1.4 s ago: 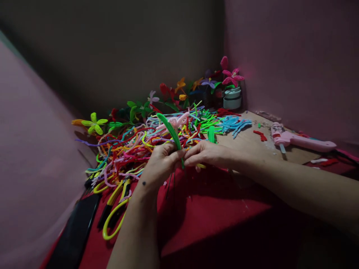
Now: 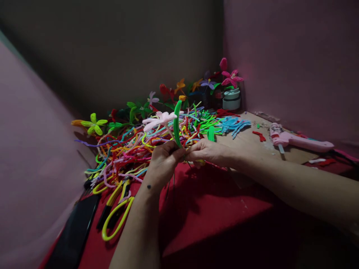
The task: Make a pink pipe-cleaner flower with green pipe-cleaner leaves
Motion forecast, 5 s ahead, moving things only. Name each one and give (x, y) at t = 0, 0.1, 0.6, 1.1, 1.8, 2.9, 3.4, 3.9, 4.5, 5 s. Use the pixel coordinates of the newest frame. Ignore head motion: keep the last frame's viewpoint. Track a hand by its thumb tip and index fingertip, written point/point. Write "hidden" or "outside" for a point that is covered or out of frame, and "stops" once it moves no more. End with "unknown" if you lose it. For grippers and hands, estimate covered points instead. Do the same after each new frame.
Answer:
pink pipe-cleaner flower with green leaf: (171, 129) (171, 130) (177, 137) (171, 135) (171, 131) (170, 125) (168, 129) (171, 128) (177, 125) (172, 133)
left hand: (187, 151)/(185, 154) (189, 153)/(189, 154) (191, 162)/(193, 159) (183, 158)/(184, 160) (187, 153)/(182, 159) (184, 145)/(181, 141) (188, 151)/(184, 155) (185, 152)/(187, 141) (188, 151)/(185, 145) (188, 154)/(186, 157)
right hand: (185, 159)/(187, 166) (185, 162)/(185, 169) (191, 172)/(194, 176) (185, 170)/(196, 174) (187, 164)/(189, 168) (184, 157)/(183, 159) (186, 163)/(183, 166) (187, 166)/(190, 170) (183, 163)/(185, 168) (187, 169)/(190, 173)

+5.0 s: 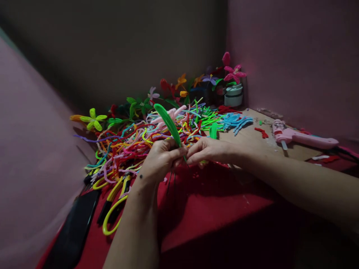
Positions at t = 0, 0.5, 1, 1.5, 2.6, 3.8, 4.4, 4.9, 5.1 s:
pink pipe-cleaner flower with green leaf: (173, 129) (182, 122) (196, 110) (202, 111) (193, 105) (198, 125) (201, 129) stops
scissors with yellow and red handles: (116, 213) (116, 213) (116, 213) (116, 213) (116, 213) (116, 213) (137, 202) (133, 214) (175, 201)
left hand: (189, 150)/(187, 153) (190, 150)/(190, 141) (184, 140)/(181, 141) (192, 146)/(188, 150) (184, 140)/(186, 143) (159, 164)/(159, 167) (134, 208)/(131, 200) (135, 216)/(133, 206) (186, 205)/(179, 206)
right hand: (188, 165)/(190, 169) (188, 167)/(196, 168) (186, 146)/(197, 153) (188, 139)/(195, 149) (189, 140)/(184, 140) (190, 148)/(198, 153) (191, 149)/(197, 155) (192, 148)/(194, 154) (193, 146)/(194, 152)

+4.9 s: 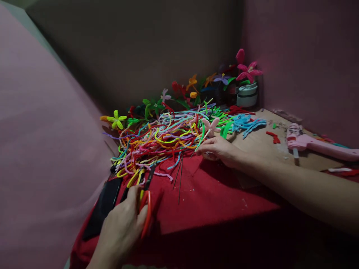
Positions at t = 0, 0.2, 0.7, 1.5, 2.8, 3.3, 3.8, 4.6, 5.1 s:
scissors with yellow and red handles: (146, 200) (176, 195) (182, 187) (189, 176) (193, 172) (172, 183) (163, 188) (146, 200) (146, 200)
yellow tape roll with white core: (211, 155) (211, 155) (211, 153) (211, 152) (212, 150) (213, 150) (209, 154) (206, 156) (203, 158)
left hand: (148, 202)/(146, 194) (187, 199)/(182, 199) unknown
right hand: (198, 150)/(199, 155) (199, 148)/(199, 154) (200, 147)/(201, 154) (202, 146)/(202, 151) (203, 144)/(206, 148) (203, 145)/(201, 147) (201, 146)/(196, 152) (201, 155)/(188, 156) (199, 159)/(187, 140)

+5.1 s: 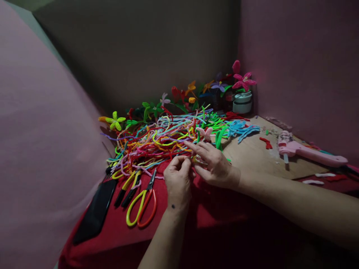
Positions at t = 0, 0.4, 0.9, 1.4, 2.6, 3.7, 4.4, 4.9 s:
pink pipe-cleaner flower with green leaf: (203, 137) (204, 140) (202, 138) (199, 126) (176, 132) (181, 137) (178, 137) (193, 121)
yellow tape roll with white core: (199, 161) (202, 159) hidden hidden (252, 165) stops
left hand: (191, 160)/(190, 161) (198, 171)/(195, 176) (187, 159)/(188, 160) (195, 155)/(191, 159) (187, 142)/(185, 145) (162, 147)/(161, 147) (172, 151)/(176, 146) (198, 153)/(199, 154)
right hand: (195, 162)/(184, 144) (198, 179)/(184, 171) (235, 151)/(233, 147) (214, 154)/(211, 160) (187, 157)/(186, 160) (189, 157)/(192, 161) (188, 158)/(191, 162) (198, 139)/(197, 145)

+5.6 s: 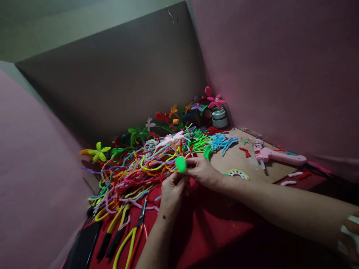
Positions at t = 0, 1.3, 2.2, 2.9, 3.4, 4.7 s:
pink pipe-cleaner flower with green leaf: (176, 149) (170, 163) (169, 167) (170, 161) (171, 163) (176, 159)
left hand: (189, 176)/(188, 182) (154, 174)/(151, 155) (156, 166)/(149, 152) (159, 173)/(160, 183) (170, 177)/(174, 177) (167, 188)/(171, 185)
right hand: (180, 172)/(181, 173) (180, 182)/(180, 186) (179, 186)/(180, 190) (181, 176)/(183, 182) (181, 174)/(179, 176) (184, 170)/(180, 174)

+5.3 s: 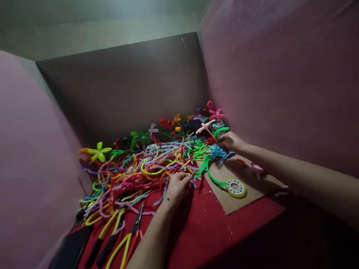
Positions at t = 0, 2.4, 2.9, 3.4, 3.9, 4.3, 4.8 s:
right hand: (218, 145)/(218, 147) (175, 202)/(178, 200) (173, 201)/(172, 199) (183, 180)/(177, 165) (185, 177)/(178, 170) (180, 222)/(178, 223) (183, 226)/(180, 230)

